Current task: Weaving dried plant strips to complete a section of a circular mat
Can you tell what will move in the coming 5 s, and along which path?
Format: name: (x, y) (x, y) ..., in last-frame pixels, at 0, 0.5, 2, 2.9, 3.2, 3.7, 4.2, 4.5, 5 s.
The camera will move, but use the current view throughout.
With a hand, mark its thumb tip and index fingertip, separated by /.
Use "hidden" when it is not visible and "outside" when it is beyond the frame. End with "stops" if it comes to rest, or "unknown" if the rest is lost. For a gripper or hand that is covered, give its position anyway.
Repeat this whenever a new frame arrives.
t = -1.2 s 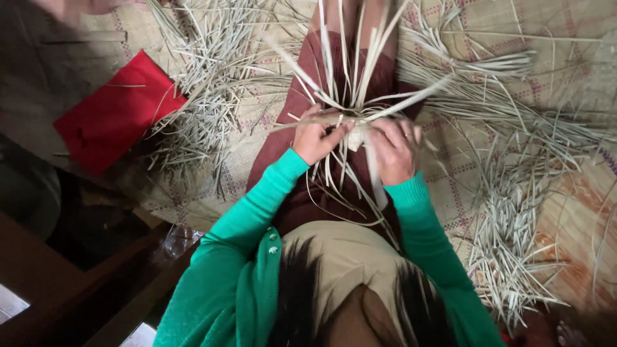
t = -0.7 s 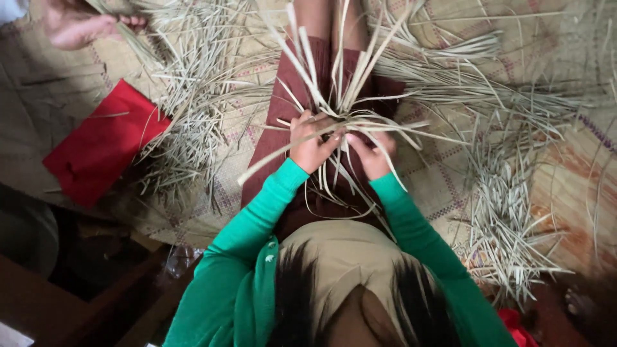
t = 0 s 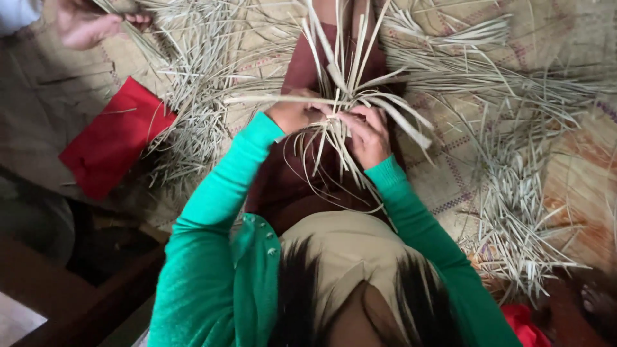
long thin dried plant strip: hidden hidden hidden hidden hidden outside outside (583, 10) (554, 18)
left hand: (324, 121)/(329, 117) (310, 115)/(317, 110) (334, 130)/(328, 135) (335, 128)/(333, 124) (325, 128)/(325, 123) (327, 122)/(325, 127) (326, 123)/(324, 127) (326, 125)/(324, 124) (326, 120)/(321, 133)
right hand: (350, 122)/(337, 115) (340, 125)/(325, 120) (341, 136)/(333, 130) (347, 137)/(340, 133) (426, 140)/(411, 128) (463, 13)/outside (467, 13)/outside (476, 13)/(484, 14) (473, 24)/(475, 7)

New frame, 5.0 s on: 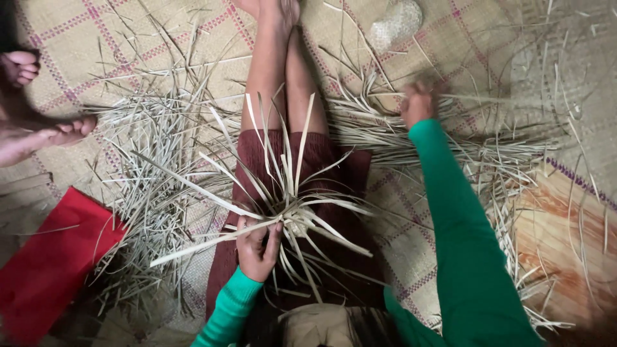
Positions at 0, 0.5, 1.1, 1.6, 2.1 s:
long thin dried plant strip: (468, 98) (458, 87) (463, 82) (458, 76) (507, 52)
right hand: (405, 104)/(404, 90) (418, 97)/(416, 92) (398, 101)/(395, 91) (392, 94)/(390, 91) (399, 87)/(394, 80)

